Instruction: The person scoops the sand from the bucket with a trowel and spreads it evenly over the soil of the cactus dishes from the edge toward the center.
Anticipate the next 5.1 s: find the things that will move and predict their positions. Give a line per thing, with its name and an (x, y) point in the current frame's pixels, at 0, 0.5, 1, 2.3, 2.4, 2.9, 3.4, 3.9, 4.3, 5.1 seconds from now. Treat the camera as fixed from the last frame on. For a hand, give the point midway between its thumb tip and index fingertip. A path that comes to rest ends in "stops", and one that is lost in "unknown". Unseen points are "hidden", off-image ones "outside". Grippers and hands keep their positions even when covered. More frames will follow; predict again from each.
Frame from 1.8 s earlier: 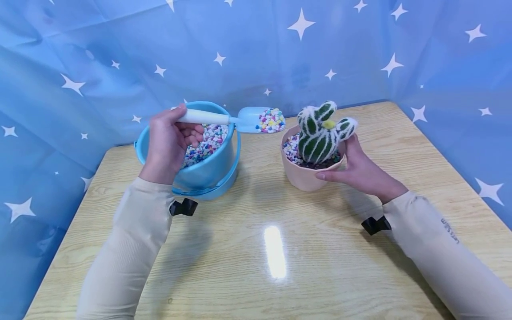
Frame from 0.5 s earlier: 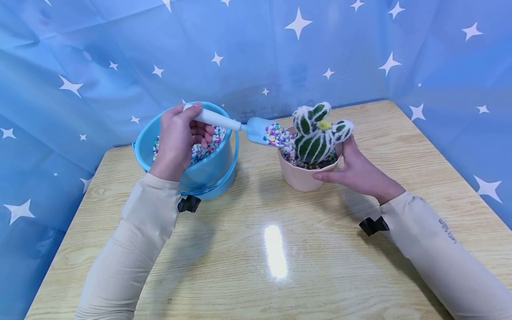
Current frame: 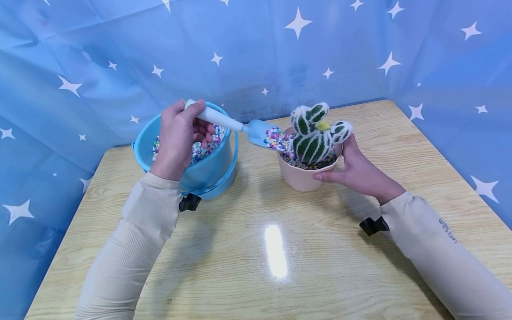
light blue trowel with white handle: (240, 127) (243, 128) (246, 130) (254, 131) (255, 131) (235, 122) (166, 122) (134, 128) (130, 135) (138, 140)
left hand: (212, 103) (215, 103) (220, 102) (234, 100) (236, 99) (204, 92) (122, 103) (87, 115) (88, 119) (101, 122)

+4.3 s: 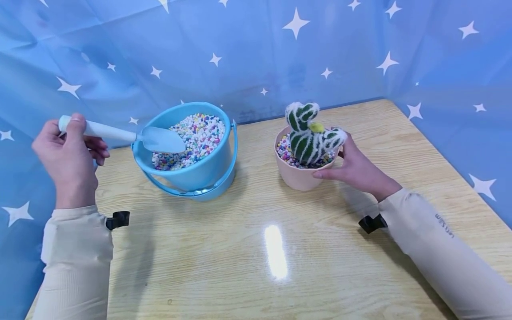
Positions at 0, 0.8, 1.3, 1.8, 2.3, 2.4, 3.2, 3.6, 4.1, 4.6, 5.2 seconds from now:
light blue trowel with white handle: (129, 136) (137, 140) (143, 140) (149, 143) (153, 142) (153, 142) (148, 136) (170, 131) (196, 122) (218, 122) (230, 127)
left hand: (88, 120) (100, 123) (108, 123) (121, 130) (124, 133) (123, 133) (113, 137) (129, 132) (160, 117) (185, 111) (198, 112)

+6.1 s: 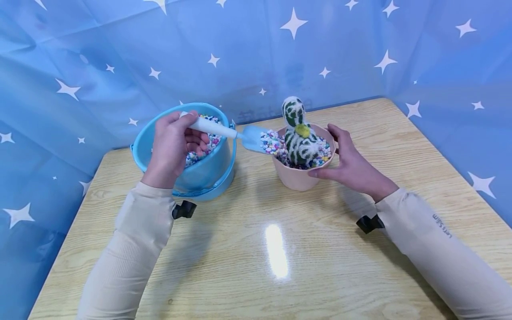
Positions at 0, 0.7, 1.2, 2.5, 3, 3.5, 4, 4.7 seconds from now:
light blue trowel with white handle: (234, 134) (236, 136) (236, 138) (240, 139) (244, 139) (248, 140) (252, 139) (253, 137)
left hand: (205, 115) (208, 114) (209, 115) (216, 111) (220, 107) (225, 108) (227, 108) (228, 103)

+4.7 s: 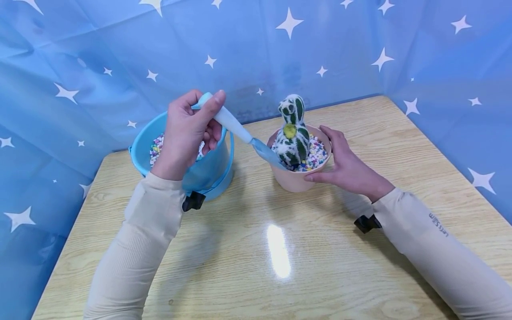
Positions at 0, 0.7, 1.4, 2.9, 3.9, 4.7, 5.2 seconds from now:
light blue trowel with white handle: (248, 138) (203, 126) (117, 133) (147, 145) (146, 143) (151, 139) (165, 136)
left hand: (223, 105) (161, 100) (76, 109) (119, 131) (108, 142) (112, 140) (125, 135)

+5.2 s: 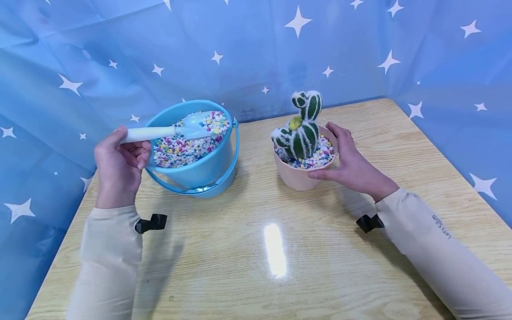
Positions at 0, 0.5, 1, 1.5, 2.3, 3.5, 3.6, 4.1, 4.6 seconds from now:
light blue trowel with white handle: (172, 132) (187, 129) (199, 129) (208, 130) (213, 132) (223, 138) (224, 138) (229, 137) (234, 134)
left hand: (132, 129) (147, 123) (161, 121) (171, 120) (177, 121) (190, 122) (192, 121) (197, 116) (204, 110)

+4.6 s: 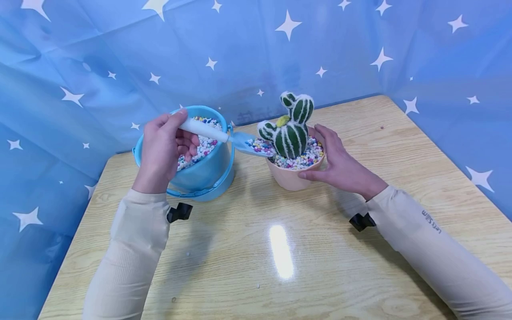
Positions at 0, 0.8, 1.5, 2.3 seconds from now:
light blue trowel with white handle: (226, 137) (230, 132) (212, 130) (122, 129)
left hand: (195, 115) (203, 106) (177, 107) (75, 106)

